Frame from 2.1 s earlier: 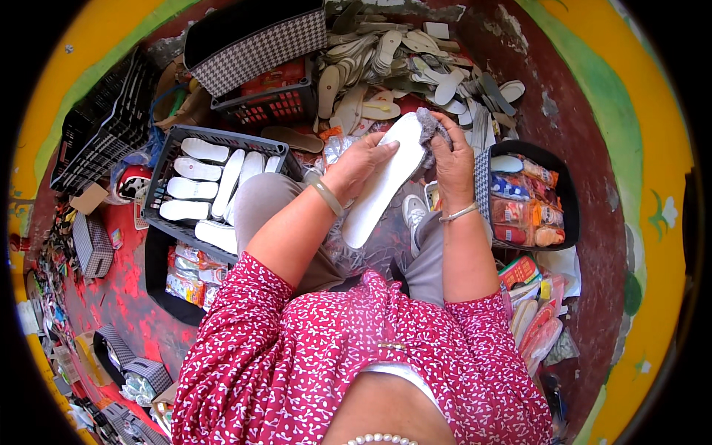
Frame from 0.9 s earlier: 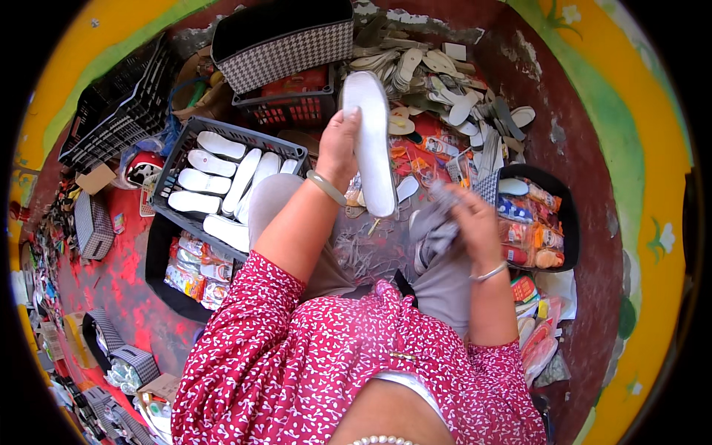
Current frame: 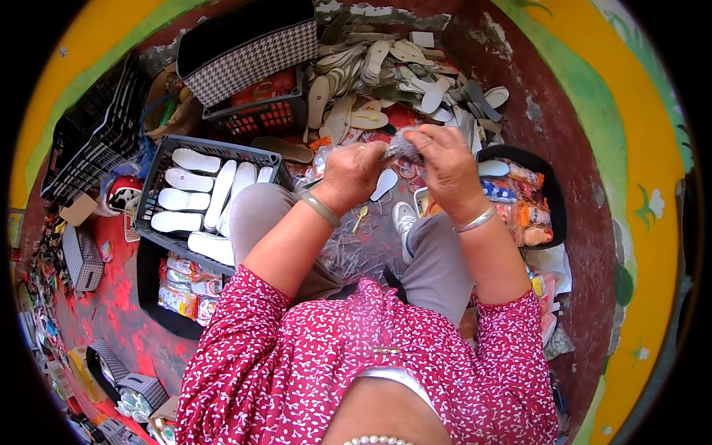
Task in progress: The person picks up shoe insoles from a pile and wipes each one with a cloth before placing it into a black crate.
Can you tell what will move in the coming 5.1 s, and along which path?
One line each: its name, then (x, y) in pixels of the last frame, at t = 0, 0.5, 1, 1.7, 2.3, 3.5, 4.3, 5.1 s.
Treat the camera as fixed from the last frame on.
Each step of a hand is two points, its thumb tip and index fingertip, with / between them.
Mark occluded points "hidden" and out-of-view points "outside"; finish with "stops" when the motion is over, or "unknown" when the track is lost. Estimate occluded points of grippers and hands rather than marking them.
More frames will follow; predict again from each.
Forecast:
white insoles, thin bunch: (392, 154) (391, 155) (370, 161) (345, 148) (336, 139) (370, 144) (343, 143) (324, 136)
grey wiping cloth: (405, 146) (401, 146) (403, 127) (354, 148) (401, 231) (382, 82) (383, 186) (356, 194)
left hand: (380, 159)/(384, 149) (384, 156)/(384, 146) (362, 130)/(370, 130) (329, 113)/(341, 110) (305, 112)/(314, 109) (348, 113)/(370, 116) (325, 113)/(344, 112) (297, 115)/(314, 110)
right hand: (429, 154)/(416, 133) (432, 148)/(413, 132) (420, 137)/(397, 117) (378, 157)/(356, 140) (391, 184)/(388, 175) (383, 75)/(377, 61) (389, 162)/(374, 149) (372, 207)/(355, 200)

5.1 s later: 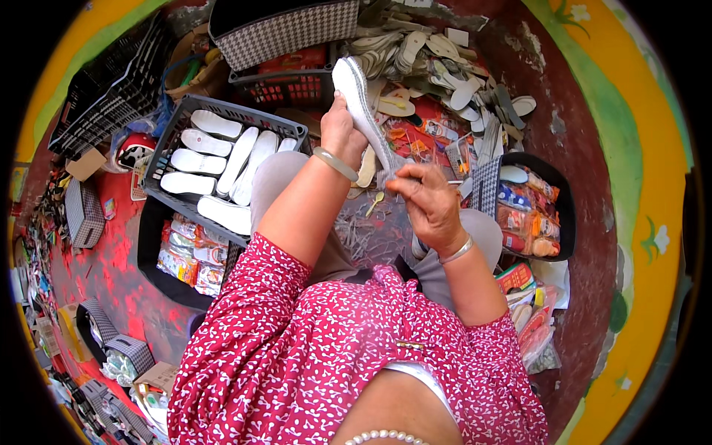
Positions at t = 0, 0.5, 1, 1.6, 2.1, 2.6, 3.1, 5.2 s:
white insoles, thin bunch: (363, 115) (416, 133) (443, 155) (463, 149) (441, 137) (340, 196) (266, 234) (373, 154)
grey wiping cloth: (395, 178) (446, 190) (456, 196) (479, 214) (467, 209) (440, 213) (350, 243) (423, 223)
left hand: (338, 89)/(356, 87) (405, 99)/(423, 107) (435, 134)/(444, 123) (402, 103)/(413, 114) (399, 109)/(401, 100) (298, 211)/(296, 184) (271, 256)/(265, 240) (263, 183)/(265, 162)
right hand: (409, 194)/(395, 184) (458, 142)/(448, 118) (472, 140)/(456, 129) (519, 167)/(507, 160) (502, 169)/(495, 161) (448, 165)/(443, 148) (339, 200)/(329, 186) (448, 167)/(445, 156)

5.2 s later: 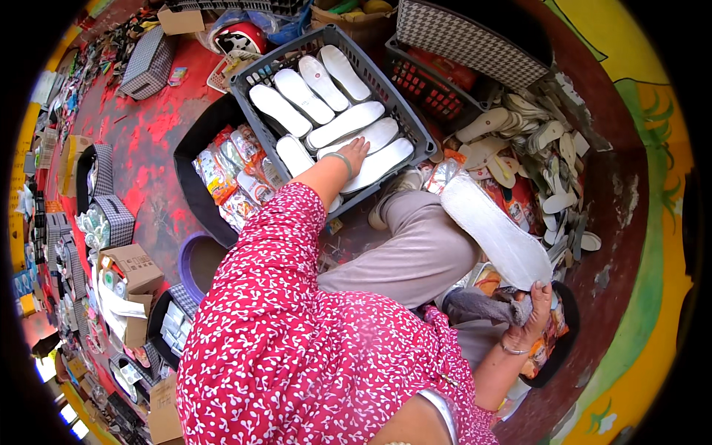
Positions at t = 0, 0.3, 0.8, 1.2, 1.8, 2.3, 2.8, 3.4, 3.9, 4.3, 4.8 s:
white insoles, thin bunch: (495, 230) (483, 215) (415, 269) (342, 104) (366, 140) (369, 140) (377, 140) stops
grey wiping cloth: (487, 307) (500, 296) (456, 305) (478, 298) (460, 295) (461, 296) (466, 293) (512, 294) (519, 294) (526, 295) (543, 283)
left hand: (353, 159)/(367, 142) (378, 126)/(385, 116) (388, 256)/(399, 239) (341, 94)/(351, 86) (362, 136)/(362, 127) (358, 137)/(361, 128) (383, 156)/(379, 134) (382, 163)/(375, 135) (454, 138)/(440, 131) (497, 134)/(506, 129) (505, 125)/(524, 123)
right hand: (536, 280)/(537, 268) (538, 256)/(538, 240) (460, 258)/(455, 234) (491, 247)/(486, 220) (472, 247)/(457, 236) (473, 247)/(455, 236) (483, 245)/(465, 234) (562, 266)/(554, 256) (555, 263)/(545, 257) (547, 264)/(536, 261) (554, 257)/(543, 255)

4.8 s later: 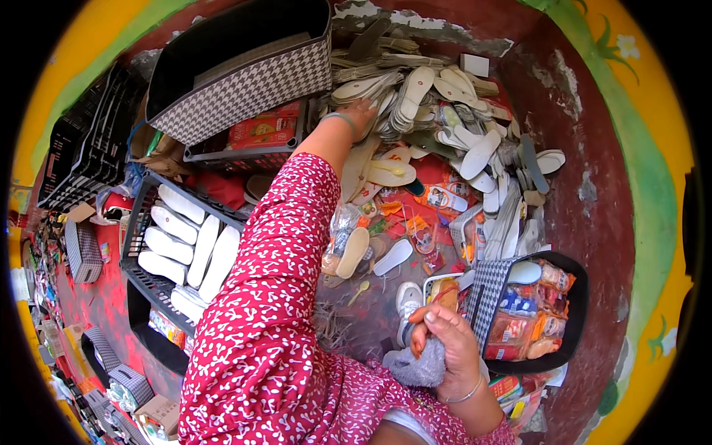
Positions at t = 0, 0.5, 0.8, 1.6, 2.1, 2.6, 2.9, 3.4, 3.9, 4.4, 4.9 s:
grey wiping cloth: (417, 364) (409, 371) (418, 366) (413, 376) (408, 377) (423, 363) (422, 345) (419, 315) (434, 310) (448, 304) (423, 318)
stack of white insoles with sticker: (331, 149) (325, 159) (333, 135) (319, 182) (328, 200) (363, 298) (366, 307) (369, 287) (385, 268) (369, 292) (365, 282)
stack of white insoles: hidden hidden hidden (318, 182) (330, 204) (374, 330) (373, 338) (371, 305) (383, 285) (369, 314) (375, 305)
left hand: (352, 130)/(375, 106) (323, 145)/(337, 138) (323, 163)/(331, 156) (326, 210)/(306, 187) (319, 202)/(323, 192) (355, 343)/(386, 299) (373, 337)/(395, 293) (375, 299)/(380, 258) (370, 306)/(376, 261) (372, 302)/(384, 275) (367, 291)/(385, 274)
right hand: (432, 315)/(411, 319) (424, 324)/(404, 329) (438, 316)/(420, 316) (430, 332)/(410, 335) (431, 332)/(412, 332) (447, 329)/(443, 310) (439, 309)/(448, 301) (433, 267)/(439, 260) (417, 270)/(427, 269) (467, 253)/(469, 240) (427, 269)/(432, 257)

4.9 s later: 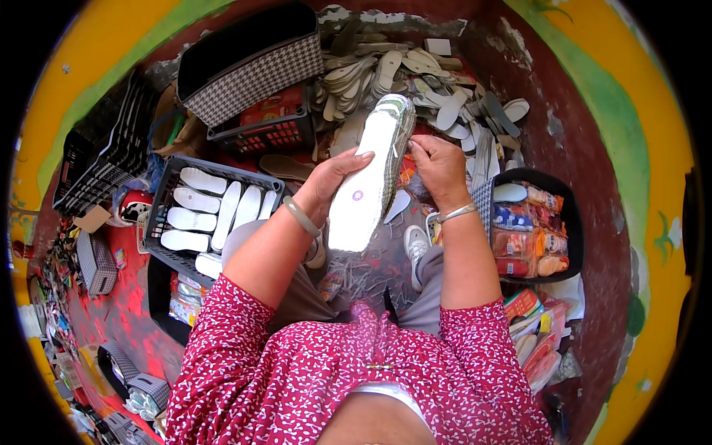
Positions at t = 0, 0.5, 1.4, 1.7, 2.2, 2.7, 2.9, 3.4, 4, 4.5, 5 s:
grey wiping cloth: (421, 189) (426, 189) hidden hidden (454, 176) (415, 214) (404, 209) (404, 206) (388, 220) (397, 209) (394, 207)
stack of white insoles with sticker: (370, 175) (373, 180) (376, 181) (379, 188) (379, 201) (370, 160) (368, 158) (373, 149) (360, 148) (364, 151) (367, 148)
stack of white insoles: (379, 176) (381, 181) (382, 182) (382, 188) (384, 205) (364, 161) (358, 160) (355, 151) stops
left hand: (371, 156)/(383, 155) (375, 161)/(386, 161) (377, 162)/(386, 158) (384, 169)/(389, 161) (386, 186)/(393, 179) (365, 142)/(365, 128) (343, 128)/(359, 126) (343, 124)/(372, 122) (365, 139)/(369, 127) (368, 139)/(369, 130) (370, 146)/(373, 132)
right hand: (411, 144)/(413, 138) (423, 144)/(425, 141) (417, 149)/(418, 149) (417, 153)/(423, 156) (466, 135)/(466, 137) (387, 167)/(382, 168) (379, 169)/(372, 170) (383, 164)/(371, 162) (357, 190)/(375, 155) (375, 167)/(372, 149) (376, 162)/(377, 149)

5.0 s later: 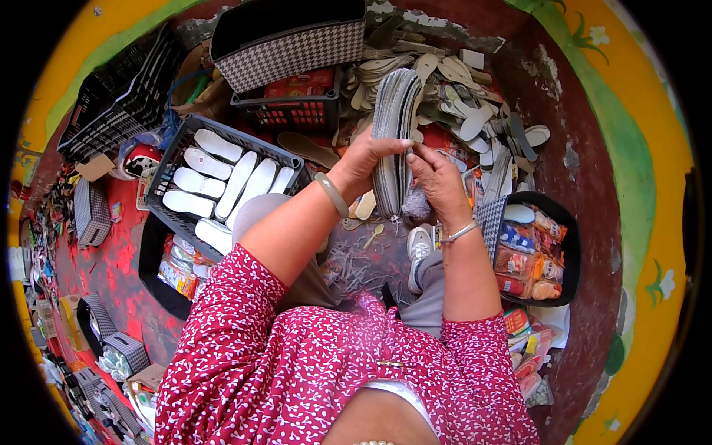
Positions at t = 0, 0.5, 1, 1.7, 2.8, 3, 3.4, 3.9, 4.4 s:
grey wiping cloth: (416, 205) (414, 204) (419, 203) (432, 207) (494, 213) (477, 199) (472, 199) (457, 197) (443, 192)
stack of white insoles with sticker: (402, 142) (402, 146) (412, 149) (425, 144) (519, 148) (505, 148) (487, 140) (462, 138) (439, 140)
stack of white insoles: (387, 141) (389, 144) (386, 145) (380, 137) (342, 109) (349, 114) (339, 107) (271, 158) (282, 174)
left hand: (409, 141)/(411, 128) (411, 147)/(412, 131) (404, 136)/(407, 130) (387, 129)/(396, 132) (342, 103)/(340, 91) (346, 104)/(350, 99) (328, 97)/(333, 92) (268, 150)/(271, 141) (275, 168)/(277, 157)
right hand: (409, 157)/(409, 145) (407, 155)/(407, 142) (417, 161)/(407, 149) (427, 155)/(421, 148) (518, 166)/(519, 162) (510, 154)/(506, 149) (493, 147)/(488, 141) (466, 146)/(462, 142) (442, 148)/(439, 144)

